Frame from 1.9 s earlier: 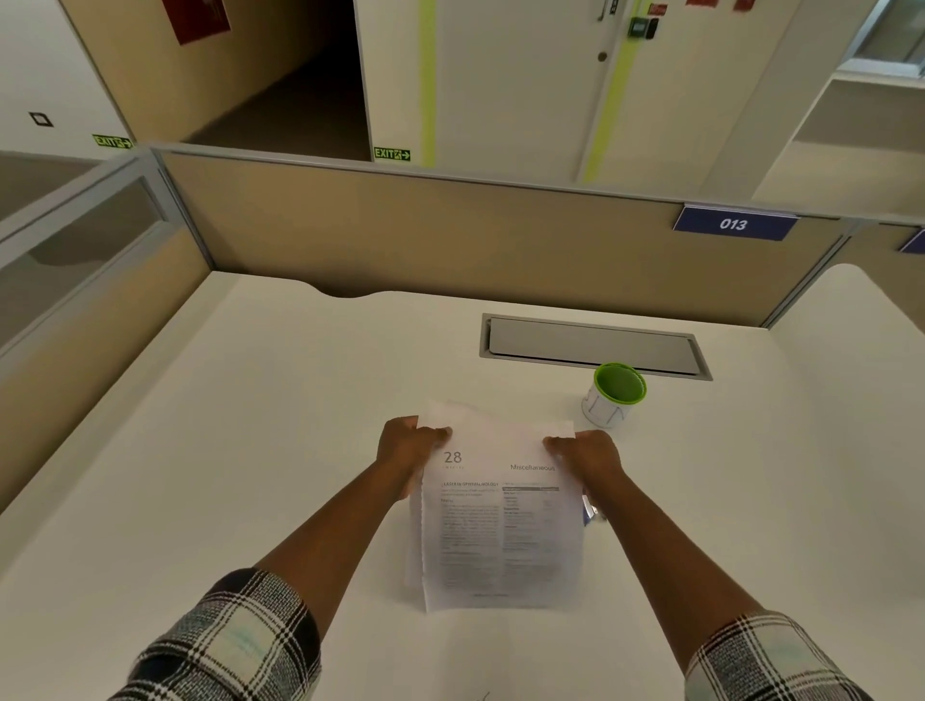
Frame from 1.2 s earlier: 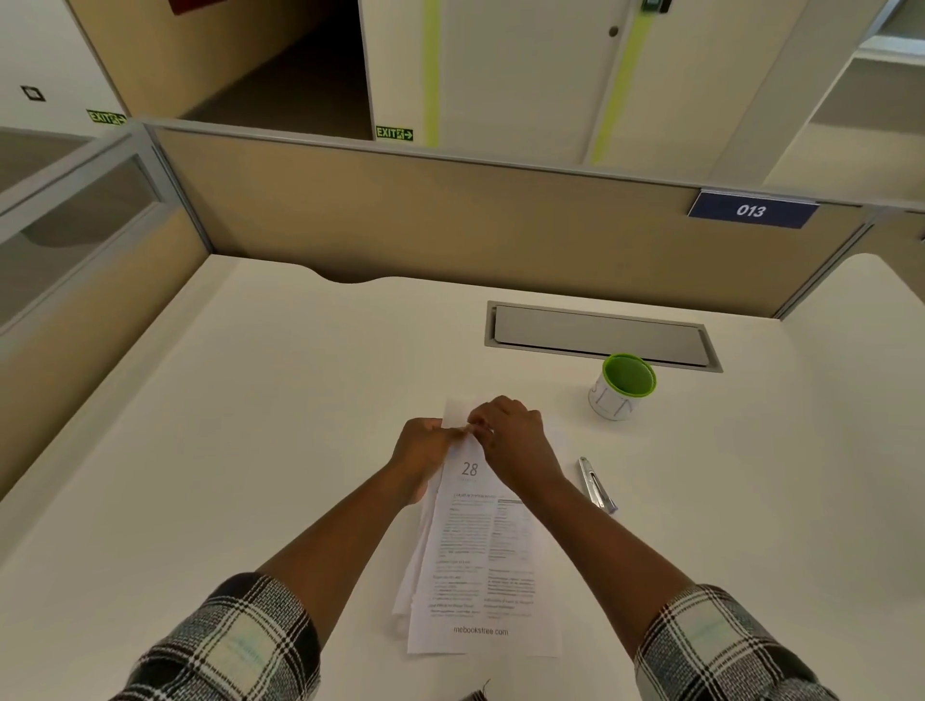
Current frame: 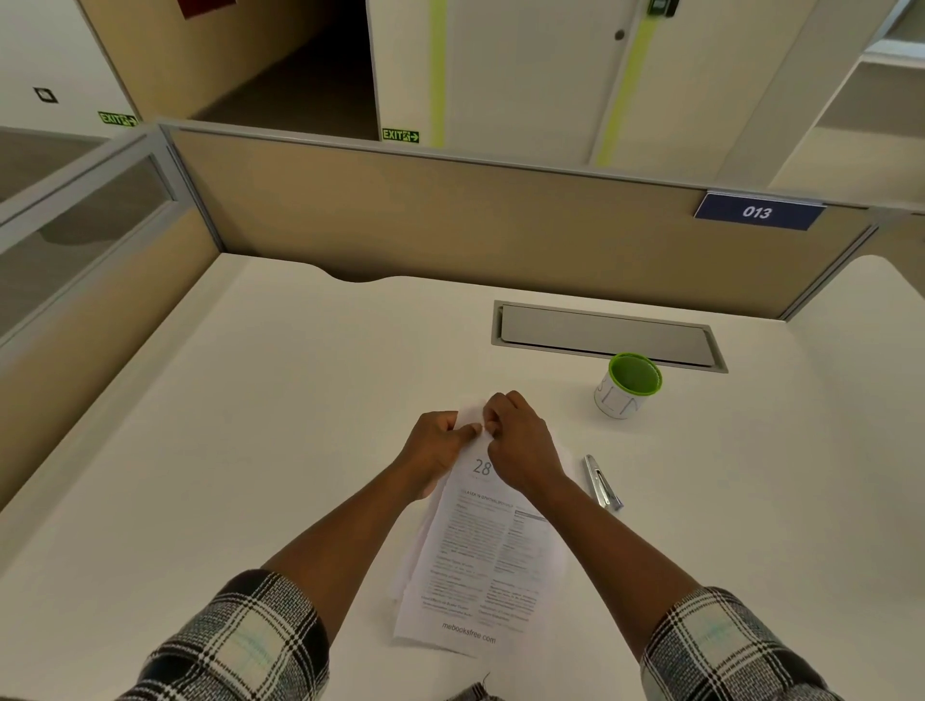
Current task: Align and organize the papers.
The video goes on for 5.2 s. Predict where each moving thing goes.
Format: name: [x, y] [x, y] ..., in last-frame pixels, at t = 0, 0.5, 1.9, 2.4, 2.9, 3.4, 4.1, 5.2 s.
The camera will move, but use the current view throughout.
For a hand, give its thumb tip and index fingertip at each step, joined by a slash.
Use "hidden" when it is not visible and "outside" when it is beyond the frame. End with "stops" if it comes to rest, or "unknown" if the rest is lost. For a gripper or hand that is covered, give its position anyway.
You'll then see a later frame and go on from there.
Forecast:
stack of printed papers: [486, 530] [474, 534] [504, 543] [506, 539] [499, 544] [502, 536] [494, 541] [482, 537]
left hand: [478, 425]/[481, 435] [479, 421]/[469, 450] [472, 430]/[479, 440] [488, 426]/[473, 448] [489, 426]/[481, 451] [485, 432]/[478, 444] [492, 431]/[481, 450] [478, 429]/[464, 447]
right hand: [503, 438]/[492, 430] [501, 441]/[490, 429] [498, 434]/[491, 431] [511, 450]/[497, 437] [503, 446]/[495, 438] [512, 439]/[499, 433] [505, 446]/[494, 434] [530, 442]/[517, 436]

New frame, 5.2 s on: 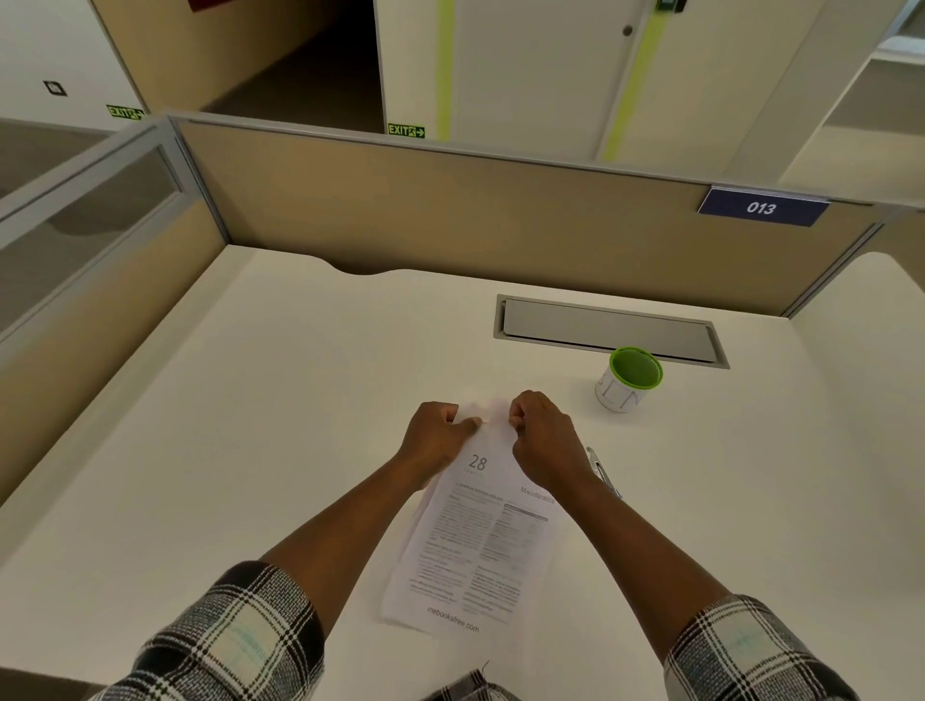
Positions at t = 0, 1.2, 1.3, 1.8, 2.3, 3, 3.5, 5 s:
stack of printed papers: [481, 523] [479, 504] [479, 506] [477, 511] [476, 524] [483, 520] stops
tiny paper scrap: hidden hidden hidden hidden hidden [528, 445] [529, 447] [548, 433]
left hand: [479, 418]/[465, 436] [430, 410]/[435, 412] [434, 408]/[438, 418] [446, 413]/[443, 418] [436, 424]/[432, 429] [484, 440]/[488, 440] [530, 450]/[533, 443] [546, 432]/[550, 430]
right hand: [530, 432]/[517, 425] [544, 441]/[536, 439] [537, 439]/[530, 438] [534, 440]/[529, 439] [534, 452]/[524, 449] [529, 447]/[521, 448] [527, 451]/[517, 456] [551, 439]/[545, 442]

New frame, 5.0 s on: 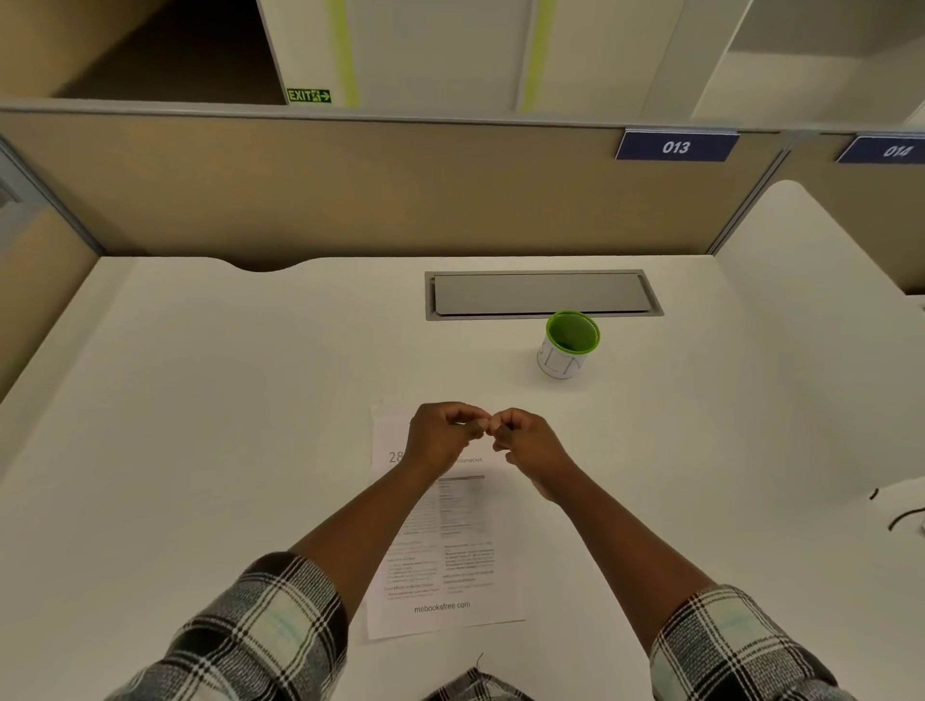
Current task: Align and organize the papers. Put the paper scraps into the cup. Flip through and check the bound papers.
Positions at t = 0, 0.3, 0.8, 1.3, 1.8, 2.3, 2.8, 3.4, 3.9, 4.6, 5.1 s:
stack of printed papers: [444, 513] [444, 513] [444, 513] [444, 513] [444, 513] [444, 510] [441, 497] [436, 399] [440, 410] stops
left hand: [487, 422]/[490, 418] [471, 446]/[446, 401] [474, 458]/[445, 413] [473, 456]/[445, 412] [434, 456]/[414, 416] [396, 478]/[373, 453] [398, 469]/[399, 451] [387, 396]/[369, 374] [396, 400]/[376, 378] [377, 412]/[375, 394] [370, 397]/[356, 386]
right hand: [493, 427]/[487, 432] [531, 382]/[526, 389] [590, 324]/[588, 334] [593, 320]/[591, 332] [512, 397]/[518, 400] [483, 465]/[494, 454] [482, 450]/[512, 435] [495, 386]/[488, 376] [486, 405]/[488, 387] [493, 409]/[494, 387] [494, 403]/[497, 382]

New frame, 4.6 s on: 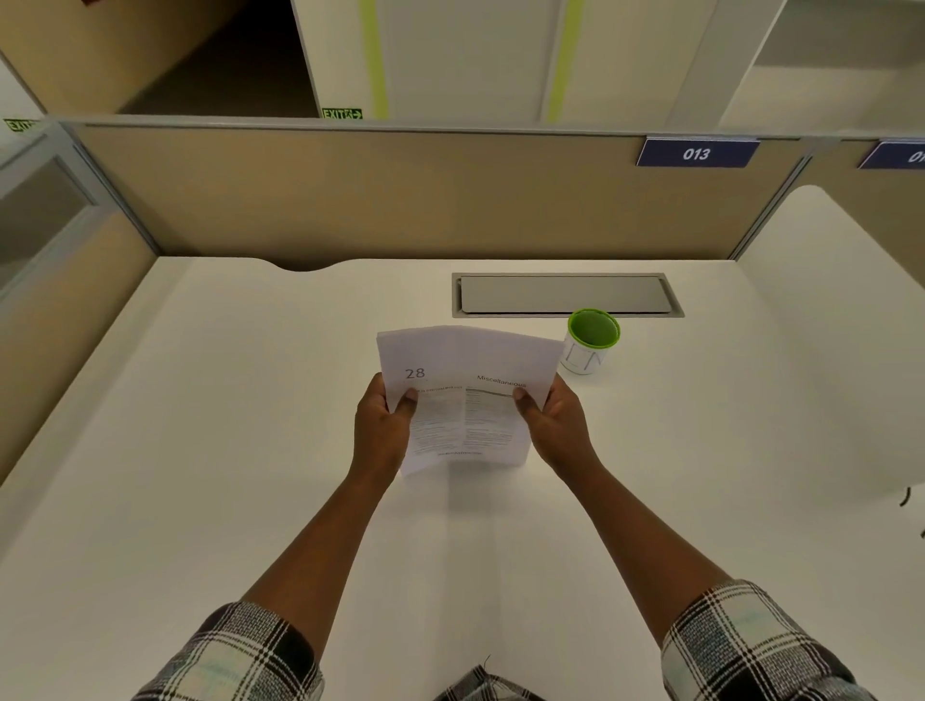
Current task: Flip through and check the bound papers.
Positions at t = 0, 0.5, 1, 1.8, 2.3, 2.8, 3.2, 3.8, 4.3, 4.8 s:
stack of printed papers: [467, 396] [467, 396] [469, 392] [466, 402] [468, 396] [470, 402] [471, 397] [452, 396] [468, 418] [469, 404]
left hand: [410, 390]/[409, 374] [406, 373]/[393, 364] [392, 337]/[398, 327] [425, 374]/[423, 366] [421, 380]/[419, 371] [425, 402]/[425, 395] [428, 411]/[432, 410] [431, 427]/[421, 403] [401, 427]/[395, 411] [399, 423]/[395, 413]
right hand: [518, 390]/[519, 370] [519, 385]/[521, 367] [525, 375]/[547, 341] [533, 345]/[549, 316] [517, 379]/[513, 366] [515, 402]/[513, 386] [512, 405]/[514, 390] [514, 433]/[516, 413] [542, 420]/[541, 412] [533, 421]/[535, 407]

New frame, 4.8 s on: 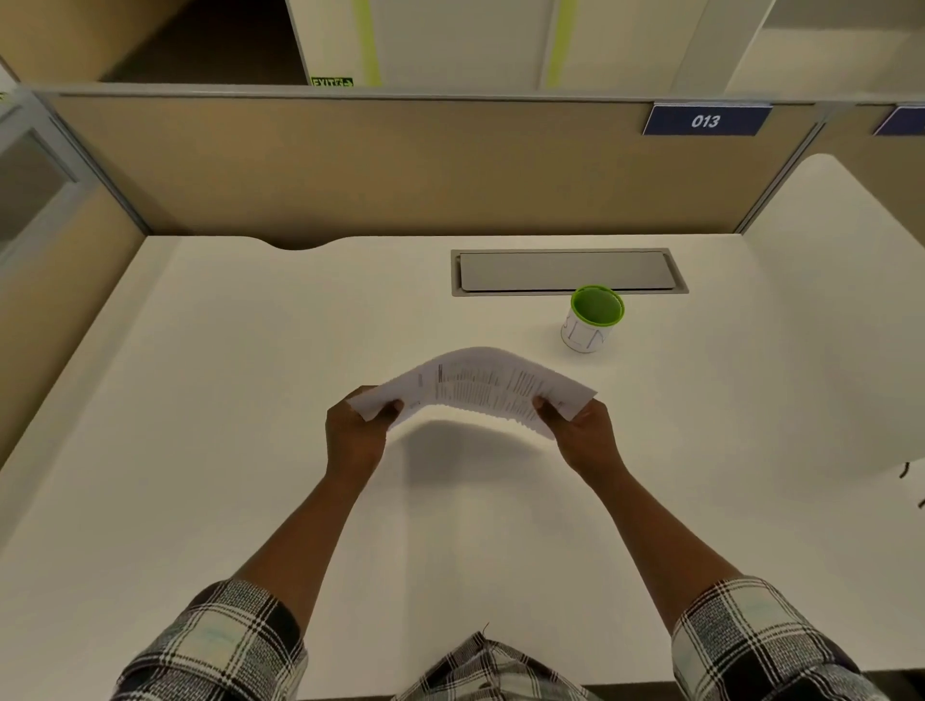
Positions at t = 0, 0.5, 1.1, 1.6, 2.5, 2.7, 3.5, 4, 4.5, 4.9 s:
stack of printed papers: [471, 384] [470, 402] [469, 406] [482, 370] [486, 383] [487, 378] [486, 416] [488, 425] [487, 416] [486, 385]
left hand: [401, 405]/[397, 395] [396, 406]/[391, 396] [406, 367]/[414, 372] [428, 371]/[379, 333] [435, 380]/[430, 366] [432, 378]/[434, 370] [418, 368]/[419, 371] [405, 351]/[406, 335] [406, 346]/[393, 331] [440, 379]/[441, 370]
right hand: [537, 401]/[539, 387] [536, 402]/[537, 387] [504, 373]/[502, 353] [528, 360]/[525, 353] [527, 390]/[532, 368] [532, 385]/[531, 368] [528, 392]/[524, 377] [529, 400]/[524, 387] [530, 394]/[526, 381] [533, 382]/[532, 363]

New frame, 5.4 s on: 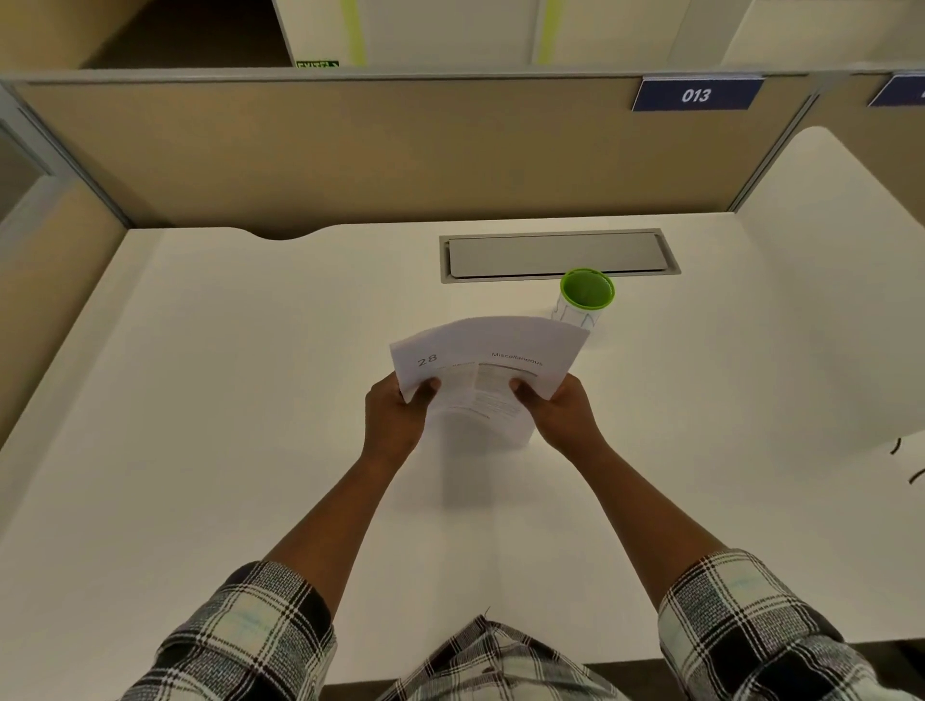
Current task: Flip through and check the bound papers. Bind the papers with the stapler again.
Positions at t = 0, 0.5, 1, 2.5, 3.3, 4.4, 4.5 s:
stack of printed papers: [481, 374] [478, 365] [480, 367] [486, 421] [459, 418] [430, 434] [432, 437]
left hand: [430, 380]/[429, 373] [425, 367]/[425, 360] [430, 369]/[426, 357] [389, 330]/[396, 328] [420, 376]/[423, 385] [416, 385]/[412, 395] [419, 387]/[417, 397]
right hand: [517, 382]/[518, 366] [520, 372]/[522, 355] [522, 368]/[522, 350] [522, 392]/[518, 377] [519, 406]/[514, 403] [550, 377]/[550, 384] [543, 373]/[543, 375]

